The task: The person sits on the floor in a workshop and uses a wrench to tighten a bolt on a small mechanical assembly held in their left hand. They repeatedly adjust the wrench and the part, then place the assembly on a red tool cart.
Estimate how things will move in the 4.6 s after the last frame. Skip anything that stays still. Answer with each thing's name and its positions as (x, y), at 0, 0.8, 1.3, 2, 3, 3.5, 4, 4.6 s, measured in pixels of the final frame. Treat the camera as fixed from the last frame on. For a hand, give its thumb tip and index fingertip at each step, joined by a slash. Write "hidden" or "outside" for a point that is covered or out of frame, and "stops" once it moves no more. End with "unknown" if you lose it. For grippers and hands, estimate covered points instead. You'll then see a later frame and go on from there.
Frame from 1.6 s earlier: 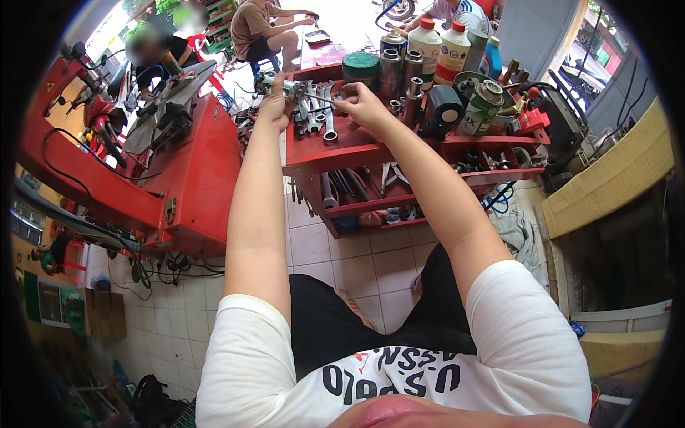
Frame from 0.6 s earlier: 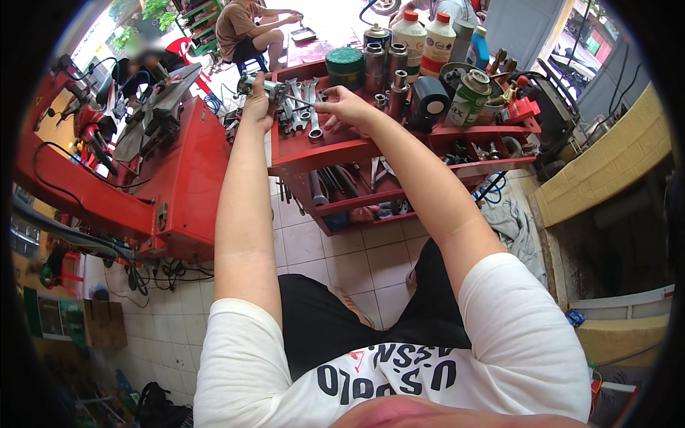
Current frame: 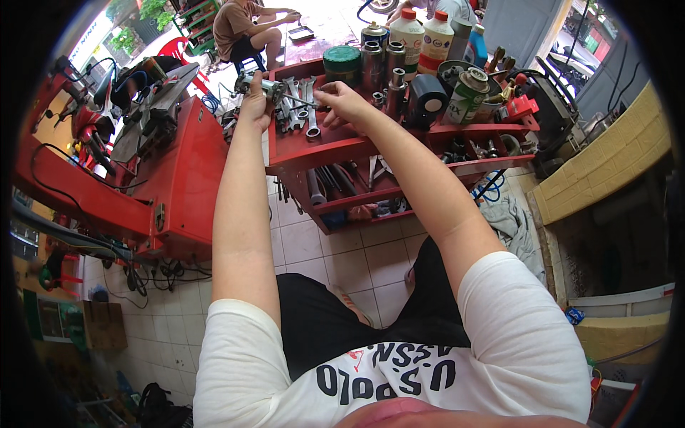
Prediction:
right hand: (315, 94)/(321, 92) (317, 95)/(320, 92) (314, 100)/(320, 89) (316, 100)/(320, 92) (312, 107)/(316, 98) (311, 111)/(310, 108) (311, 111)/(313, 115) (308, 111)/(312, 121)

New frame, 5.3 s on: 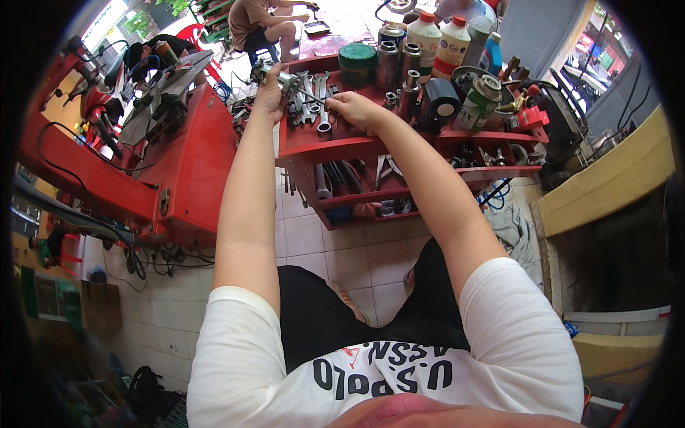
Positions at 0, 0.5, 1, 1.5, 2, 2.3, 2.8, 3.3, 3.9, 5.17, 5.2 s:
silver metal assembly with long bolt: (283, 79) (283, 79) (296, 78) (326, 50) (352, 78) (356, 84) stops
left hand: (277, 65)/(288, 67) (274, 67)/(291, 70) (313, 88)/(299, 89) (324, 99)/(318, 93) (318, 103)/(321, 92) (317, 102)/(320, 91) (320, 98)/(320, 89) (360, 190)/(361, 182) (343, 255)/(339, 253) stops
right hand: (326, 101)/(326, 114) (337, 81)/(333, 93) (353, 61)/(343, 68) outside/(319, 5) (336, 43)/(353, 48) (342, 50)/(358, 56) (346, 43)/(357, 26) (380, 209)/(383, 200) (388, 253)/(392, 250) stops

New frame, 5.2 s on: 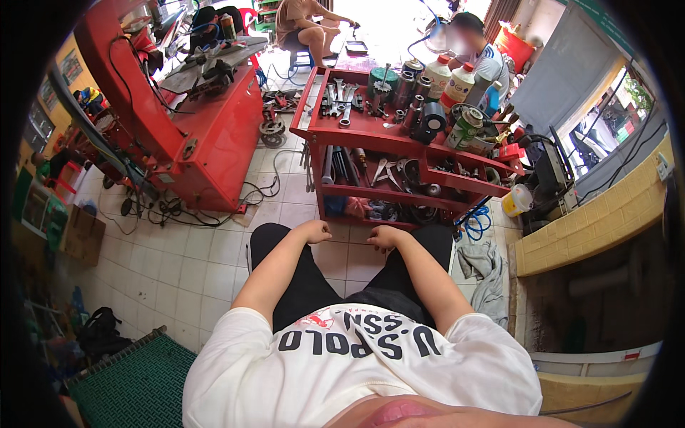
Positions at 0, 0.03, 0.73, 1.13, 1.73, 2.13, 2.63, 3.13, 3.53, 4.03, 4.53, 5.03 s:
small dark metal engine part: hidden hidden hidden hidden hidden hidden (357, 95) (368, 102) (343, 103) (362, 106) (370, 103) (370, 103)
gray metal part with thin shaft: hidden hidden hidden hidden hidden (343, 79) (346, 90) (351, 97) (319, 80) (327, 85) (341, 79) (342, 77)
left hand: (330, 238)/(328, 234) (330, 237)/(328, 234) (340, 166)/(342, 159) (343, 106)/(343, 100) (341, 99)/(341, 97) (339, 91)/(340, 90) (346, 103)/(346, 98) (344, 110)/(350, 100) (330, 85)/(333, 83) (341, 92)/(342, 92) (348, 88)/(350, 84) (353, 89)/(357, 84)
right hand: (370, 242)/(373, 241) (370, 241)/(373, 241) (371, 152)/(371, 153) (360, 113)/(370, 113) (362, 114)/(370, 118) (363, 112)/(371, 117) (360, 103)/(366, 97) (381, 98)/(373, 104) (358, 105)/(360, 107) (354, 111)/(357, 114) (364, 106)/(362, 105) (365, 105)/(363, 103)

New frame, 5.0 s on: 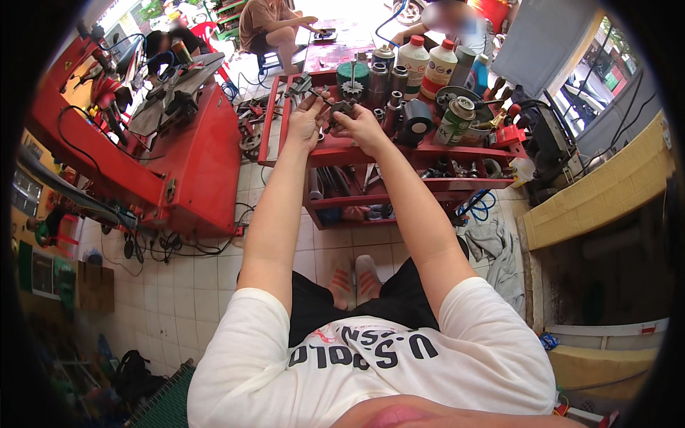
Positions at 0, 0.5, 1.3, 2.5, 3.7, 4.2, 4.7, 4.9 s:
left hand: (319, 98)/(322, 91) (323, 98)/(329, 91) (323, 101)/(325, 94) (320, 97)/(322, 92) (322, 100)/(323, 97) (322, 99)/(322, 102) (311, 101)/(309, 109) (314, 106)/(311, 113)

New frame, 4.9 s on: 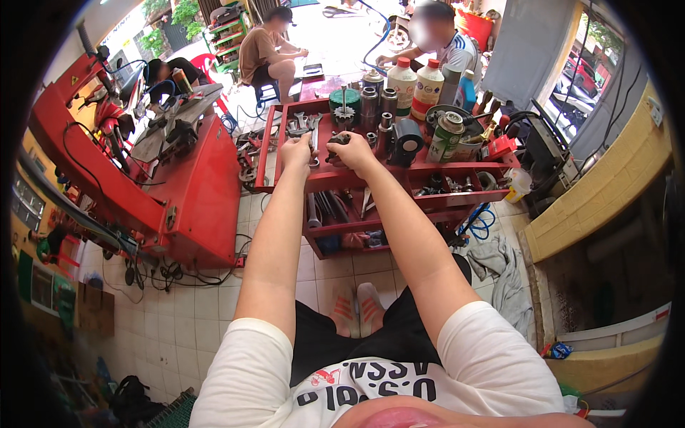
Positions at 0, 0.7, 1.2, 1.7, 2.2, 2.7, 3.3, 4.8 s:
small dark metal engine part: (338, 141) (341, 140) (344, 137) (347, 135) stops
left hand: (309, 132)/(306, 140) (310, 137)/(313, 146) (317, 145)/(299, 143) (318, 147)/(305, 142) (336, 144)/(335, 135) (331, 136)/(332, 134) (331, 135)/(332, 135) (330, 130)/(334, 140)
right hand: (328, 146)/(331, 142) (331, 144)/(334, 143) (334, 137)/(337, 139) (335, 134)/(339, 136) (338, 130)/(339, 133) (339, 128)/(339, 132) (340, 128)/(340, 131) (342, 124)/(344, 129)

